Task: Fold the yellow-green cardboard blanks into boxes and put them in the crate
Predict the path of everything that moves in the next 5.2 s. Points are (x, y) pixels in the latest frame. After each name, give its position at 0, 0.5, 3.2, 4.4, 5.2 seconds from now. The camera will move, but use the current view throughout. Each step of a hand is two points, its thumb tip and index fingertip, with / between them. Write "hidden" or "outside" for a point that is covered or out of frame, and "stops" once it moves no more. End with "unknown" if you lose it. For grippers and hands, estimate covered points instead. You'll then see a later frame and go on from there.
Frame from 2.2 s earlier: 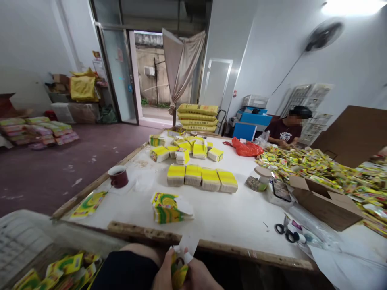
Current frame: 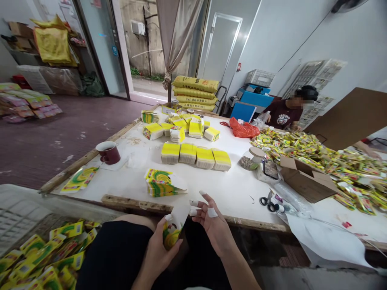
yellow-green cardboard box blank: (172, 231) (171, 231) (173, 213) hidden hidden
yellow-green cardboard box blank: hidden hidden hidden (163, 177) (141, 213)
left hand: (177, 238)/(168, 219) (177, 237)/(167, 219) (170, 219)/(164, 202) (140, 206)/(124, 198) (129, 209)/(145, 199)
right hand: (210, 202)/(200, 194) (212, 203)/(200, 195) (174, 206)/(167, 193) (177, 185)/(176, 182) (158, 225)/(161, 216)

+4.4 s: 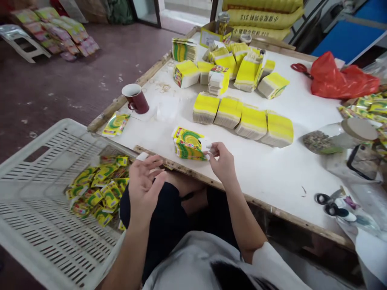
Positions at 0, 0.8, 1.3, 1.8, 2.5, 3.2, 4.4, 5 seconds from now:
yellow-green cardboard box blank: (191, 139) (164, 179) (177, 173) (190, 183) (193, 178) (185, 178) hidden hidden
yellow-green cardboard box blank: hidden hidden hidden hidden hidden hidden (170, 180) (190, 191)
left hand: (163, 172)/(146, 158) (149, 178)/(169, 166) (159, 174)/(165, 167) (200, 192)/(188, 169) (192, 186)/(186, 168) (186, 193)/(172, 169) (166, 192)/(176, 177) (200, 203)/(190, 174)
right hand: (207, 152)/(207, 149) (181, 193)/(186, 184) (204, 171)/(201, 173) (203, 181)/(211, 161) (202, 181)/(200, 161) (196, 188)/(202, 162) (185, 192)/(183, 180) (203, 186)/(204, 172)

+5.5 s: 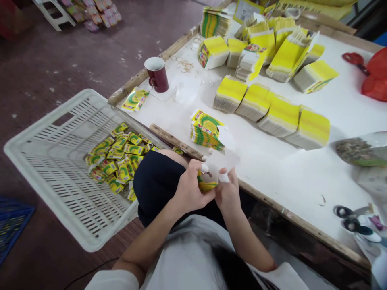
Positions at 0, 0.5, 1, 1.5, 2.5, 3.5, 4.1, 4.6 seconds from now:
yellow-green cardboard box blank: (207, 180) (209, 171) (206, 176) (206, 176) (208, 170) hidden hidden hidden
left hand: (214, 186)/(206, 171) (203, 181)/(206, 161) (203, 183)/(204, 163) (206, 186)/(204, 164) (207, 178)/(206, 159) (172, 164)/(186, 151) (174, 165)/(182, 162) unknown
right hand: (217, 164)/(217, 149) (221, 168)/(217, 151) (209, 180)/(206, 156) (209, 188)/(200, 179) (213, 170)/(211, 151) (196, 177)/(201, 167) (181, 191)/(190, 174) (191, 184)/(190, 172)

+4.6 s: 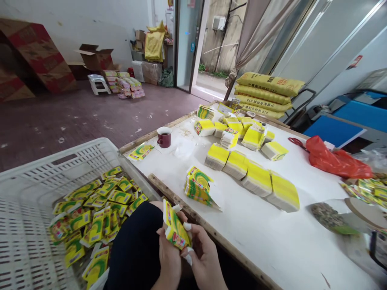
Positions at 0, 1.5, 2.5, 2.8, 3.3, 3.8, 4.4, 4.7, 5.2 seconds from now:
yellow-green cardboard box blank: (176, 226) (194, 228) (203, 242) (200, 238) (196, 236) (192, 223) hidden hidden hidden
yellow-green cardboard box blank: hidden hidden hidden hidden hidden hidden (204, 180) (175, 227) (184, 218)
right hand: (183, 247)/(184, 230) (216, 234)/(206, 232) (210, 232)/(200, 223) (204, 244)/(200, 222) (205, 248)/(199, 237) (201, 230)/(208, 199) (208, 197)/(213, 195) (189, 246)/(195, 240) (184, 245)/(192, 223)

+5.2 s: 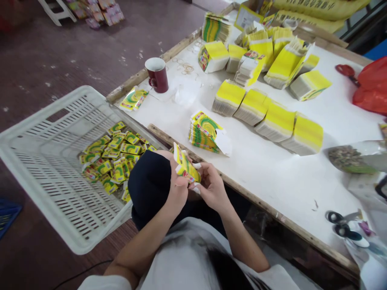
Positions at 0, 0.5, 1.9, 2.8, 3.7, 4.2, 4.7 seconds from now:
yellow-green cardboard box blank: (186, 164) (196, 171) (206, 176) (197, 176) (194, 175) (145, 150) hidden
left hand: (181, 175)/(193, 162) (177, 175)/(181, 157) (206, 188)/(206, 168) (195, 185)/(194, 164) (193, 185)/(192, 164) (147, 167)/(144, 147) (119, 155)/(129, 146)
right hand: (187, 185)/(196, 168) (219, 171)/(208, 170) (202, 184)/(202, 159) (208, 183)/(202, 176) (206, 183)/(201, 174) (208, 165)/(230, 128) (205, 150)/(202, 126)

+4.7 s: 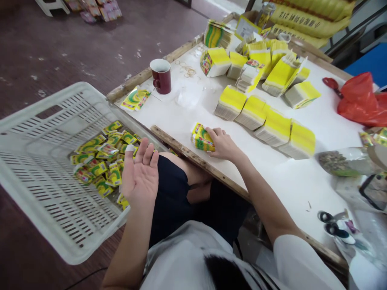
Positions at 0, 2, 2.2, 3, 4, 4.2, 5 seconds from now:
yellow-green cardboard box blank: hidden (182, 178) (189, 176) (214, 190) (208, 185) (204, 175) hidden
stack of yellow-green cardboard blanks: (204, 139) (216, 143) stops
left hand: (129, 157)/(137, 148) (167, 180)/(188, 168) (181, 181)/(190, 169) (214, 200)/(212, 173) (207, 196)/(206, 174) (211, 189)/(195, 162) (182, 170)/(185, 158)
right hand: (208, 152)/(205, 129) (189, 213)/(196, 195) (195, 195)/(202, 181) (225, 185)/(222, 164) (213, 197)/(208, 188) (210, 191)/(223, 160) (218, 149)/(221, 147)

